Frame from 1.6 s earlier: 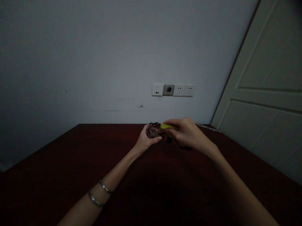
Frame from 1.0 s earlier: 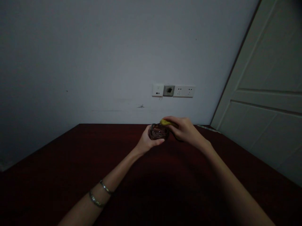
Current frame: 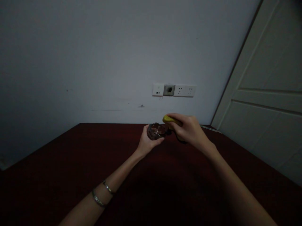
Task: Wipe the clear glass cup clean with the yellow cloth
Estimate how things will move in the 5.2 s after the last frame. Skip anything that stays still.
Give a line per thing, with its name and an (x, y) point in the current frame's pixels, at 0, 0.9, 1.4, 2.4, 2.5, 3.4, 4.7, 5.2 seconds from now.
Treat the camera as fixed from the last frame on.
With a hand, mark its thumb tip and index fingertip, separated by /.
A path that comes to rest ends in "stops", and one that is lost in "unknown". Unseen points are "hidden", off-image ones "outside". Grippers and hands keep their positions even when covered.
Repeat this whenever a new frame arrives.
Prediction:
clear glass cup: (157, 131) (155, 131) (163, 137) (153, 126) (151, 125) (153, 127) (162, 142) (161, 140)
yellow cloth with dark edge: (170, 121) (160, 133) (174, 118) (163, 124) (163, 124) (161, 125) (160, 133) (171, 135)
left hand: (164, 139)/(154, 126) (165, 141)/(155, 127) (167, 152)/(165, 133) (158, 134)/(154, 121) (158, 133)/(152, 121) (162, 135)/(152, 122) (162, 152)/(168, 139) (159, 153)/(164, 135)
right hand: (169, 122)/(164, 118) (163, 134)/(153, 131) (178, 120)/(169, 116) (168, 126)/(159, 122) (167, 126)/(158, 121) (163, 127)/(155, 122) (163, 136)/(153, 134) (171, 135)/(162, 134)

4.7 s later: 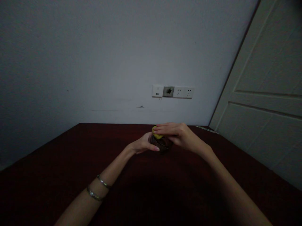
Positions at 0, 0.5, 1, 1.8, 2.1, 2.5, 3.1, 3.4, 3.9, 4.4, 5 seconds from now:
clear glass cup: (160, 142) (160, 141) (160, 141) (154, 133) (157, 133) (157, 134) (155, 135) (154, 136) (155, 139) (151, 137) (147, 135)
yellow cloth with dark edge: (159, 133) (169, 136) (164, 132) (170, 142) (168, 122) (160, 126) (155, 133) (163, 138) (154, 128) (152, 129) (159, 138)
left hand: (160, 152)/(166, 140) (158, 152)/(163, 136) (158, 153)/(164, 136) (159, 144)/(157, 128) (162, 145)/(158, 127) (162, 145)/(159, 129) (161, 146)/(161, 129) (156, 148)/(160, 132) (151, 147)/(161, 136) (146, 143)/(154, 131) (148, 145)/(154, 132)
right hand: (162, 136)/(152, 134) (169, 135)/(161, 134) (168, 133)/(157, 132) (164, 138)/(154, 134) (170, 124)/(163, 120) (163, 128)/(154, 124) (158, 136)/(148, 133) (166, 142)/(158, 139) (158, 132)/(149, 125) (158, 132)/(147, 126) (156, 134)/(149, 127)

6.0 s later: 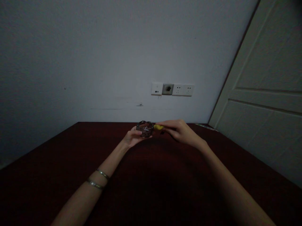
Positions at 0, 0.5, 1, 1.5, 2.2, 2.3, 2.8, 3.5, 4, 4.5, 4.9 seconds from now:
clear glass cup: (145, 130) (148, 120) (156, 111) (158, 115) (155, 117) (156, 117) (152, 119) (157, 131) (152, 129) stops
yellow cloth with dark edge: (159, 127) (173, 130) (180, 137) (177, 136) (164, 134) (164, 134) (167, 138) (166, 118) (161, 120) (156, 120) (160, 123)
left hand: (141, 135)/(148, 125) (149, 128)/(150, 115) (156, 124)/(155, 104) (159, 128)/(160, 108) (146, 111)/(156, 116) (147, 112)/(158, 115) (145, 114)/(154, 118) (153, 118)/(164, 127) (149, 116)/(159, 124) stops
right hand: (164, 129)/(155, 126) (171, 120)/(166, 119) (168, 111)/(163, 122) (165, 113)/(165, 127) (154, 120)/(164, 125) (154, 120)/(164, 124) (153, 122)/(158, 120) (162, 116)/(167, 117) (156, 126)/(155, 117) (156, 127)/(149, 116) (156, 121)/(152, 115)

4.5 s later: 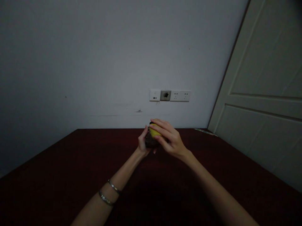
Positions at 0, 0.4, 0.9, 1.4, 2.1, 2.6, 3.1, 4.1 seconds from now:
yellow cloth with dark edge: (156, 131) (160, 133) (161, 134) (162, 134) (159, 132) (163, 134) (165, 135) (162, 128)
right hand: (156, 137)/(150, 127) (156, 131)/(152, 125) (155, 128)/(152, 125) (158, 130)/(154, 125) (155, 138)/(149, 131) (157, 132)/(153, 126) (159, 129)/(155, 123) (156, 133)/(154, 125)

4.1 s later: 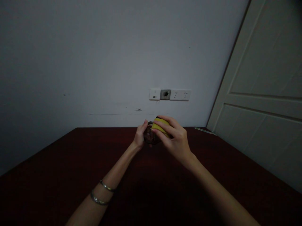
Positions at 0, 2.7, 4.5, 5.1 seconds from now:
yellow cloth with dark edge: (160, 126) (154, 129) (158, 126) (162, 128)
right hand: (155, 131)/(152, 123) (152, 137)/(146, 128) (155, 132)/(151, 124) (158, 128)/(154, 120)

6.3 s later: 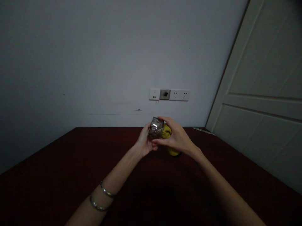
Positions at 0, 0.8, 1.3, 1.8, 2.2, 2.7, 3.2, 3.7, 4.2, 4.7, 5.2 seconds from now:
yellow cloth with dark edge: (170, 139) (177, 144) (176, 144) (170, 129) (161, 127) (159, 126) (161, 124) (165, 130) (165, 131) stops
right hand: (155, 141)/(157, 118) (159, 131)/(162, 133) (160, 131)/(160, 128) (164, 126)/(171, 119) (158, 134)/(156, 122) (158, 133)/(154, 121) (159, 127)/(155, 119) (159, 125)/(157, 119) (159, 125)/(157, 119) (161, 125)/(158, 117) (162, 123)/(159, 118)

